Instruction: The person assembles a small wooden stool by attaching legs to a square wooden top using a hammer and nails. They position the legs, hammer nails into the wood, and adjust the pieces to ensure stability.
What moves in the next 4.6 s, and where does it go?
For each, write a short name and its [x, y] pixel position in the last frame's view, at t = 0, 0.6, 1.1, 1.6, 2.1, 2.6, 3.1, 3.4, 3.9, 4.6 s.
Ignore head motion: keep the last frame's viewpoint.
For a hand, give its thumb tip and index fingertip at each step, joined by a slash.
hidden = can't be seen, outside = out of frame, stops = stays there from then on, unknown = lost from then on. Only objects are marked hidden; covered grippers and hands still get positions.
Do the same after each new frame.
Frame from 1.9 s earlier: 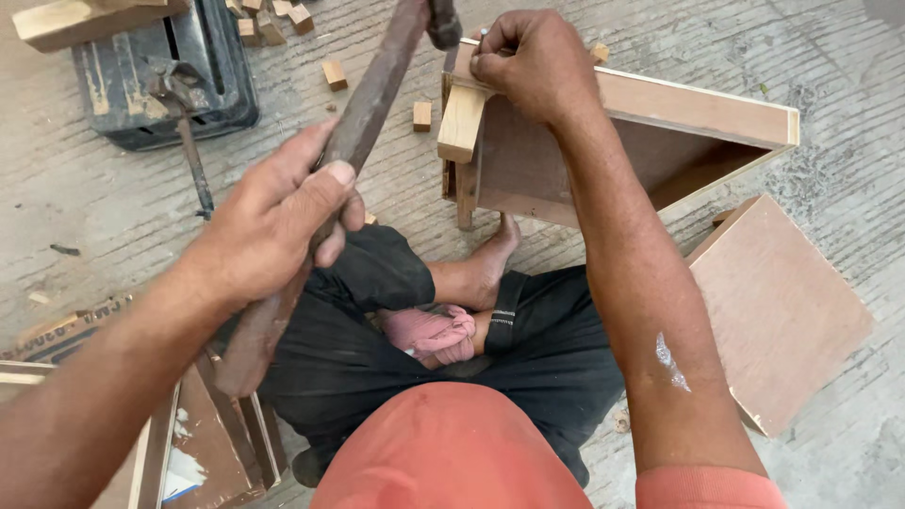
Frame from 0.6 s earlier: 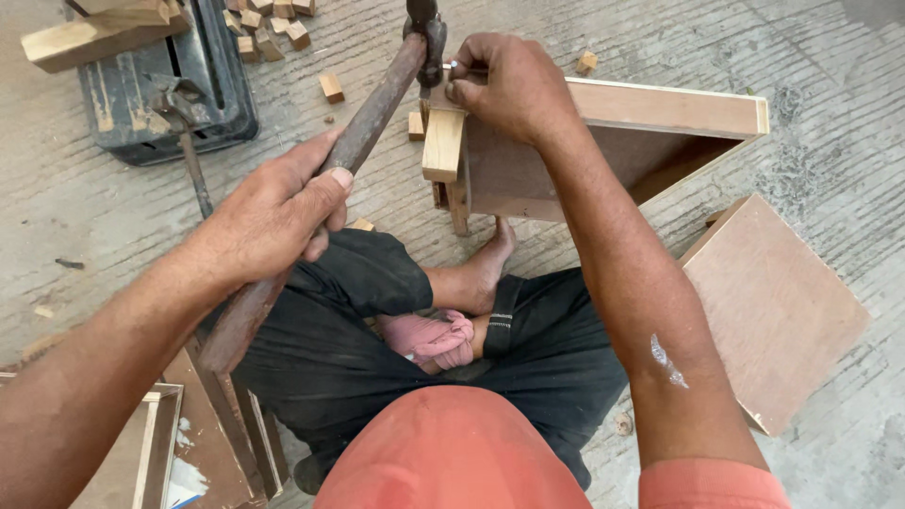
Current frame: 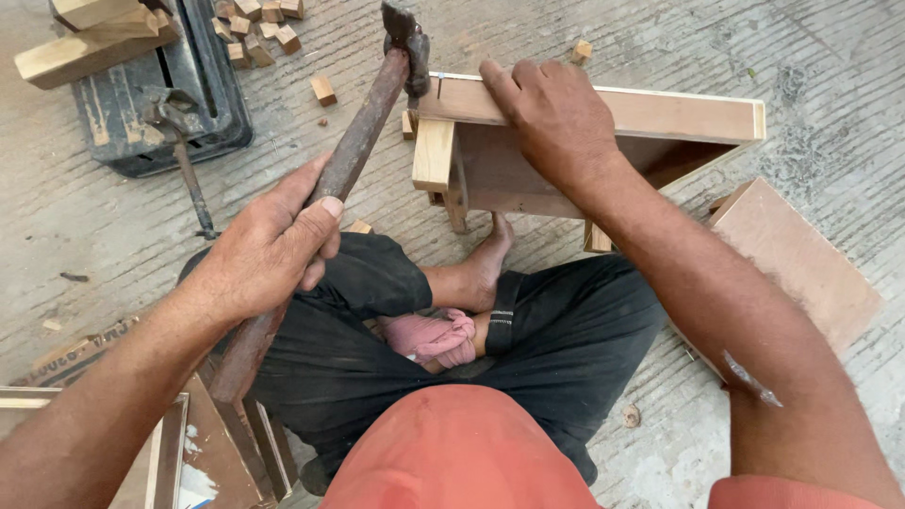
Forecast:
hammer with wooden handle: [339, 173] [340, 121] [1, 6] outside outside outside outside [326, 101] [102, 83] [342, 98]
square wooden stool with legs being attached: [587, 153] [595, 129] [599, 112] [598, 106] [592, 93] [602, 82] [605, 78] [601, 84] [607, 87] [617, 78]
left hand: [330, 209]/[338, 158] [316, 164]/[322, 92] outside/[315, 77] outside outside outside [184, 32]/[227, 7] [352, 82]/[344, 57] [342, 59]/[333, 76] [375, 79]/[371, 126]
right hand: [524, 105]/[489, 59] [539, 84]/[517, 48] [544, 68]/[529, 29] [545, 55]/[529, 17] [541, 48]/[523, 7] [547, 36]/outside [548, 37]/outside [542, 40]/[533, 0] [545, 49]/[535, 10] [566, 40]/[552, 0]

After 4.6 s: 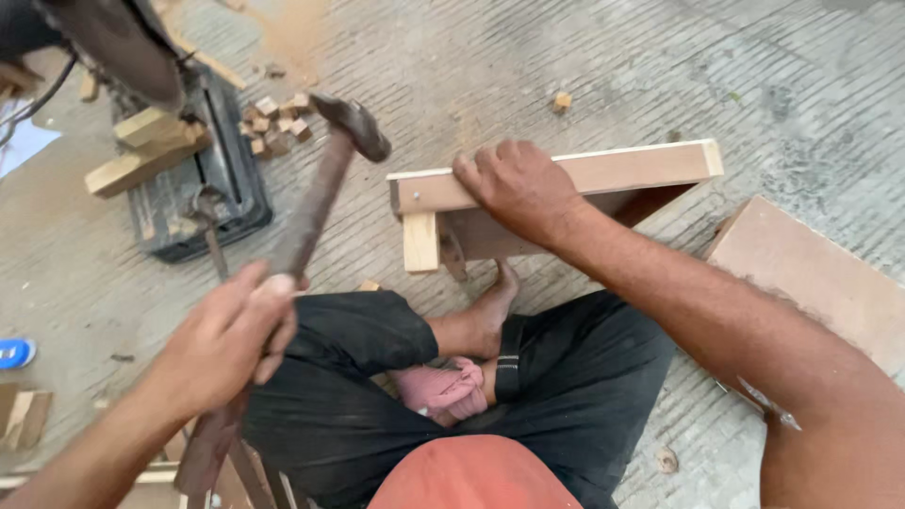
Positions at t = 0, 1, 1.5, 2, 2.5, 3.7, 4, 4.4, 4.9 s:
hammer with wooden handle: [290, 262] [323, 275] [348, 286] [333, 236] [401, 252] stops
square wooden stool with legs being attached: [544, 202] [554, 205] [561, 204] [550, 203] [560, 211] [538, 197] [521, 182] [504, 134] [450, 163]
loose wooden stick: [452, 254] [452, 254] [452, 254] [452, 254] [446, 240] [467, 206] [451, 202] [452, 222] [505, 193]
left hand: [291, 274]/[302, 302] [344, 288]/[338, 312] [363, 298]/[350, 288] [339, 249]/[324, 225] [485, 244]/[445, 216] [495, 205]/[477, 188] [473, 218]/[450, 192] [474, 236]/[451, 211] [512, 216]/[500, 193]
right hand: [491, 175]/[470, 147] [495, 186]/[474, 158] [498, 186]/[480, 159] [509, 173]/[488, 150] [532, 192]/[518, 153] [525, 166]/[542, 123] [582, 122]/[592, 101] [586, 124]/[609, 110] [547, 170]/[571, 145]

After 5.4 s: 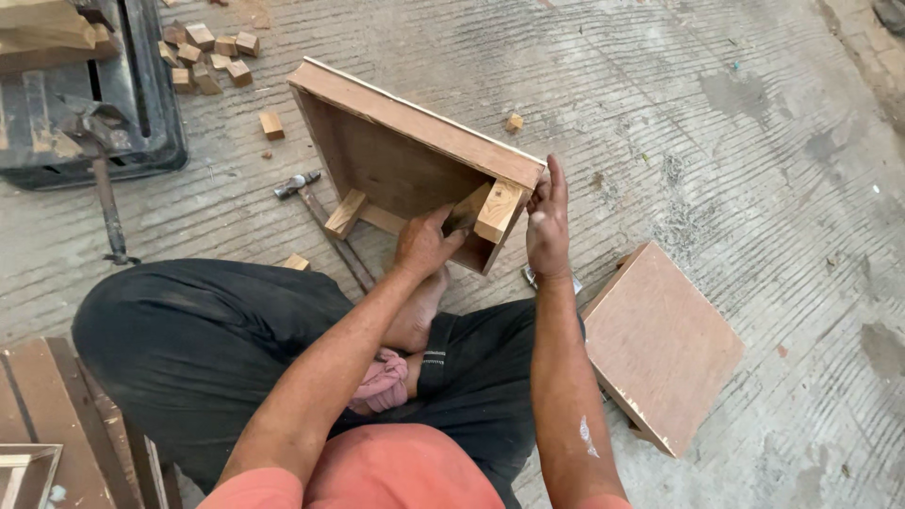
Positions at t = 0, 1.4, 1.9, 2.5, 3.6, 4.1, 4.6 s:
square wooden stool with legs being attached: [407, 167] [381, 129] [389, 145] [364, 132] [368, 130] [378, 121] [401, 123]
loose wooden stick: [468, 209] [473, 203] [478, 215] hidden [454, 232] stops
left hand: [466, 231]/[456, 202] [478, 224]/[462, 189] [483, 240]/[465, 200] [514, 236]/[518, 148] [484, 226]/[502, 144] [482, 222]/[504, 141] [485, 224]/[504, 149]
right hand: [524, 215]/[548, 158] [538, 168]/[532, 161] [554, 183]/[555, 161] [522, 180]/[520, 157] [503, 170]/[499, 152] [497, 166]/[496, 151] [493, 193]/[497, 166]

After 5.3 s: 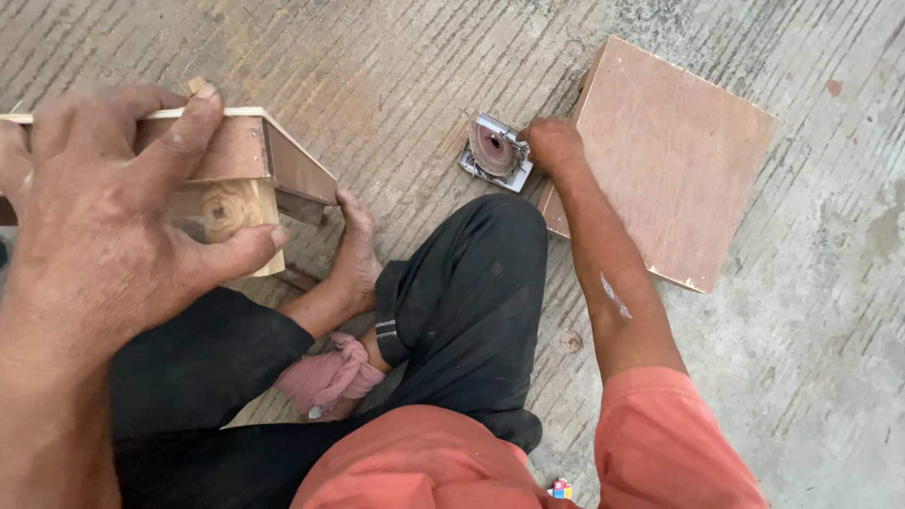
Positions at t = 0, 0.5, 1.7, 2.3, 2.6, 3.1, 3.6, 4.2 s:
hammer with wooden handle: [294, 277] [294, 277] [294, 277] [294, 277] [294, 277] [294, 277] [294, 277] [168, 255]
square wooden stool with legs being attached: [141, 177] [73, 179] [57, 177] [74, 155] [68, 153] [113, 144] [111, 136] [82, 145]
small metal nail: hidden hidden [318, 44] [312, 58] [308, 58] [318, 57] [327, 72] [322, 94]
left hand: [267, 242]/[210, 111] [285, 246]/[221, 116] [330, 185]/[269, 62] [356, 190]/[256, 24] [354, 180]/[252, 14] [226, 162]/outside [270, 295]/[269, 279] [243, 262]/[219, 245]
right hand: [535, 154]/[520, 142] [518, 148]/[523, 145] [327, 56]/[323, 40] [309, 62]/[309, 62] [307, 62]/[310, 61] [306, 58]/[314, 63] [310, 79]/[328, 74] [308, 101]/[324, 92]

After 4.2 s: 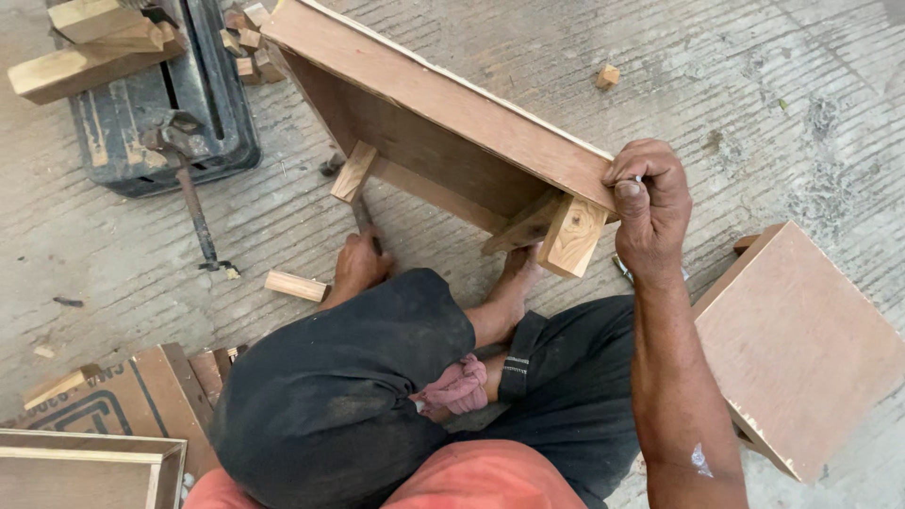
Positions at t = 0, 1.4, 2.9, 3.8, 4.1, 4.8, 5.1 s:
hammer with wooden handle: [365, 223] [326, 189] [477, 329] [518, 303] [563, 294] outside [528, 302]
square wooden stool with legs being attached: [436, 134] [431, 142] [420, 151] [399, 176] [397, 172] [393, 169] [382, 176]
small metal nail: [635, 180] [658, 194] hidden [666, 193] stops
left hand: [385, 253]/[373, 230] [304, 269]/[320, 197] [423, 336]/[429, 257] [407, 320]/[427, 241] [388, 317]/[410, 242] [259, 359]/[339, 246] [420, 323]/[431, 245]
right hand: [625, 180]/[624, 176] [583, 180]/[591, 169] [602, 202]/[611, 138] [584, 192]/[573, 138] [579, 188]/[564, 137] [571, 189]/[555, 137] [560, 189]/[544, 139]

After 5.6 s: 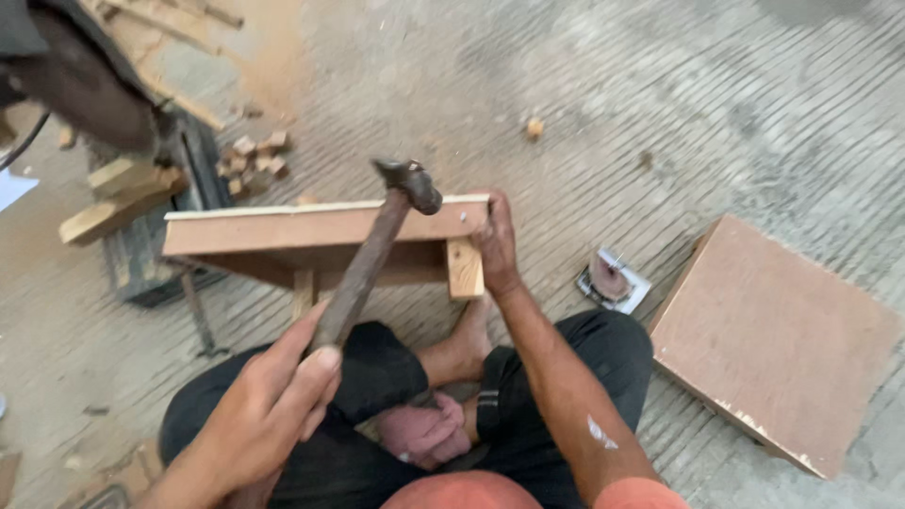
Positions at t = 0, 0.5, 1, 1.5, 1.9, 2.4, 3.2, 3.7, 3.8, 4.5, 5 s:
hammer with wooden handle: [337, 318] [356, 316] [342, 328] [339, 334] [162, 466] [117, 490] [320, 332] [294, 321] [253, 328] outside outside
square wooden stool with legs being attached: [332, 247] [327, 251] [314, 264] [314, 270] [314, 271] [305, 285] [300, 305] [300, 310] [306, 313] [300, 220] [304, 158]
left hand: [317, 360]/[329, 311] [354, 355]/[357, 305] [333, 370]/[336, 308] [309, 379]/[312, 342] [235, 411]/[254, 329] [208, 444]/[220, 367] [313, 353]/[310, 282] [292, 353]/[278, 299] [239, 379]/[227, 314] [67, 181]/[92, 202] [130, 20]/[166, 29]
right hand: [475, 229]/[468, 197] [473, 231]/[461, 198] [453, 237]/[443, 202] [455, 240]/[441, 208] [465, 247]/[450, 210] [454, 257]/[438, 216] [445, 261]/[432, 223] [441, 279]/[425, 236] [438, 283]/[422, 244] [427, 181]/[414, 156] [432, 121]/[420, 102]

